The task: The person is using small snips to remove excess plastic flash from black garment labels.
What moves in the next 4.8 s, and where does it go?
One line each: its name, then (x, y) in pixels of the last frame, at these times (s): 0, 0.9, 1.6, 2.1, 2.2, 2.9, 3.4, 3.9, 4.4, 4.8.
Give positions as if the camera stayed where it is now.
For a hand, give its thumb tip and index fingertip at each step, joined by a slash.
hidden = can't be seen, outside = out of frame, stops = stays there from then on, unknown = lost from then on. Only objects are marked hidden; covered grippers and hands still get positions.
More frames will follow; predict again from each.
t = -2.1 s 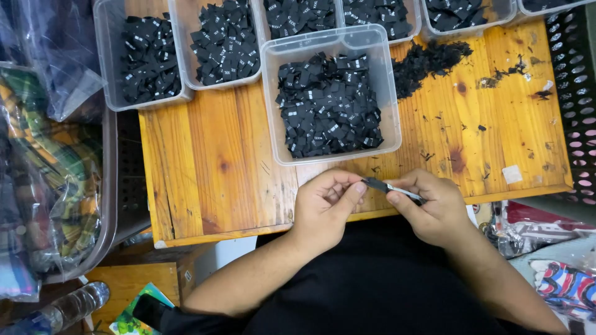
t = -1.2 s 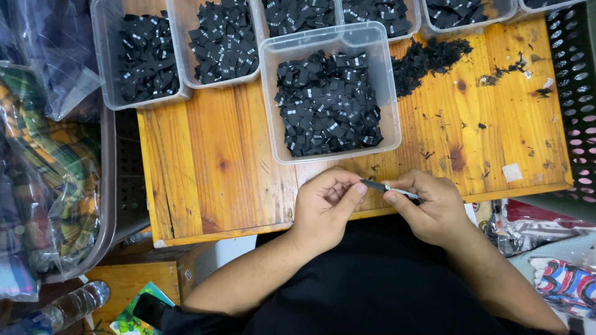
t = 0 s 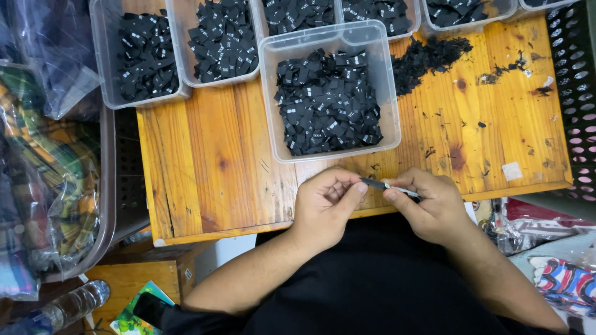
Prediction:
small metal thread snips: (391, 187) (400, 179) (417, 181) (414, 180) (412, 189) (403, 183) (404, 183) (404, 183) (405, 180) (397, 180)
small black garment label: (368, 181) (365, 181) (388, 177) (396, 180) (386, 189) (381, 193) (377, 185) (381, 187) (379, 186) (361, 188)
left hand: (364, 185)/(366, 183) (359, 181)/(366, 178) (366, 211)/(383, 167) (372, 212)/(394, 171) (375, 200)/(386, 167) (378, 198)/(374, 192) (370, 186)/(374, 177) (377, 187)/(380, 179) (375, 187)/(379, 182) (358, 191)/(356, 186)
right hand: (388, 186)/(387, 184) (401, 184)/(392, 172) (394, 190)/(394, 177) (397, 185)/(398, 180) (390, 197)/(394, 189) (388, 194)/(386, 188) (387, 189)/(381, 180) (386, 190)/(384, 182) (389, 184)/(386, 177) (406, 191)/(385, 182)

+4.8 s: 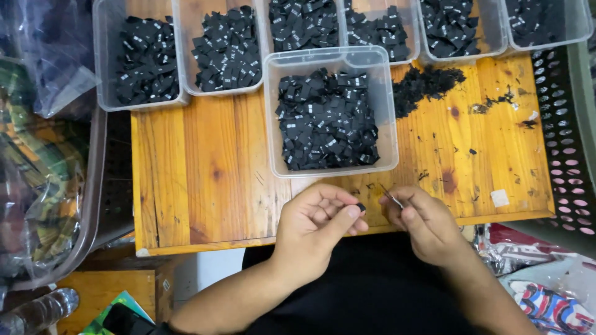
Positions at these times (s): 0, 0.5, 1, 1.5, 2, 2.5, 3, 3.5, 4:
small metal thread snips: (394, 200) (382, 215) (382, 214) (375, 216) stops
small black garment label: (360, 207) (352, 205) (345, 199) (348, 200) stops
left hand: (357, 210)/(355, 205) (348, 208)/(345, 208) (343, 203)/(334, 194) (342, 203)/(331, 196) (345, 204)/(332, 197) (345, 204)/(330, 201) (344, 204)/(331, 200) (345, 203)/(331, 201) (345, 205)/(328, 205)
right hand: (403, 212)/(382, 202) (387, 229)/(376, 213) (381, 224)/(376, 207) (372, 226)/(370, 211) (371, 226)/(370, 211) (370, 223)/(369, 211) (370, 222)/(369, 209) (369, 222)/(369, 211) (366, 217)/(367, 208)

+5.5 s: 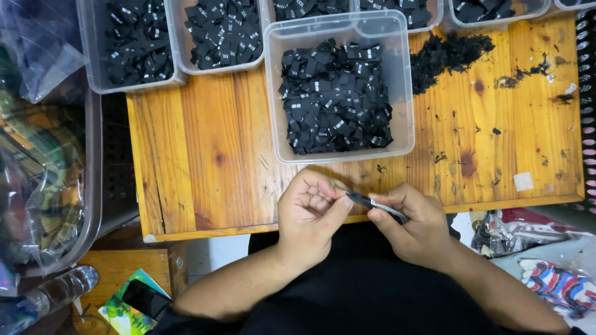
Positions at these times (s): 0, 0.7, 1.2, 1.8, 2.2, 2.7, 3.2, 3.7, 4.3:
small metal thread snips: (377, 205) (382, 188) (402, 195) (406, 185) (403, 190) (400, 195) (400, 196) stops
small black garment label: (353, 196) (353, 198) (375, 211) (378, 198) (377, 205) hidden hidden hidden hidden
left hand: (348, 198)/(329, 197) (351, 205)/(342, 197) (374, 219)/(362, 199) (359, 208)/(365, 192) (367, 208)/(368, 209) (216, 72)/(223, 79) (246, 77)/(244, 43) (325, 115)/(329, 114) (333, 120)/(350, 126)
right hand: (373, 207)/(376, 198) (391, 203)/(385, 194) (390, 209)/(381, 202) (391, 198)/(391, 202) (385, 199)/(387, 203) (400, 212)/(378, 189) (403, 212)/(381, 186) (401, 213)/(384, 185) (398, 211)/(387, 186)

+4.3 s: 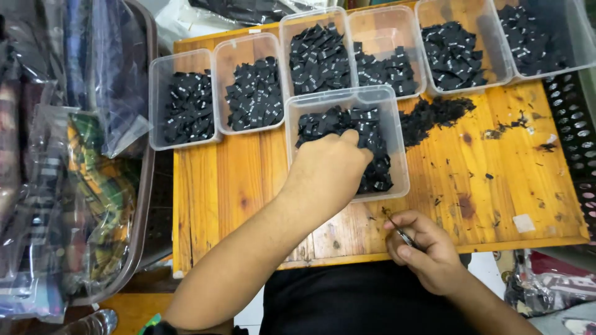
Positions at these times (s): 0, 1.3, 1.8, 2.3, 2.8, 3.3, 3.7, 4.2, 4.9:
small metal thread snips: (405, 236) (403, 231) (400, 232) (391, 228) (383, 232) (382, 231) (382, 232) (393, 225) (399, 227)
small black garment label: hidden (375, 247) (376, 240) (366, 228) (359, 228) (359, 231) (360, 228) (365, 233) (367, 240)
left hand: (340, 167)/(354, 172) (373, 258)/(377, 239) (375, 246)/(378, 235) (363, 233)/(364, 225) (356, 229)/(360, 223) (349, 229)/(360, 221) (355, 239)/(359, 219) (357, 237)/(366, 223) (366, 240)/(368, 226)
right hand: (401, 247)/(390, 224) (384, 245)/(385, 236) (379, 240)/(382, 234) (403, 228)/(378, 237) (394, 232)/(372, 243) (396, 232)/(373, 245) (395, 230)/(371, 243) (378, 232)/(374, 222) (379, 238)/(379, 226)

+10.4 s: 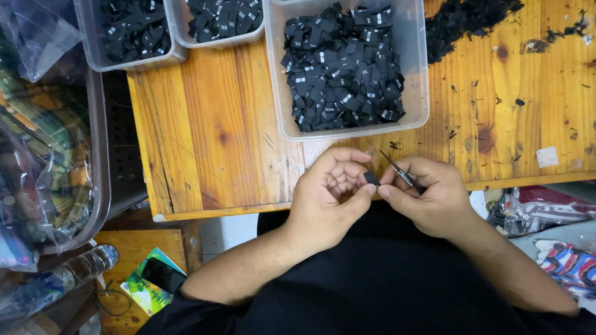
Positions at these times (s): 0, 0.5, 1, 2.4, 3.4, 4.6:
small black garment label: (372, 179) (375, 180) (376, 182) (382, 188) (379, 189) (389, 177)

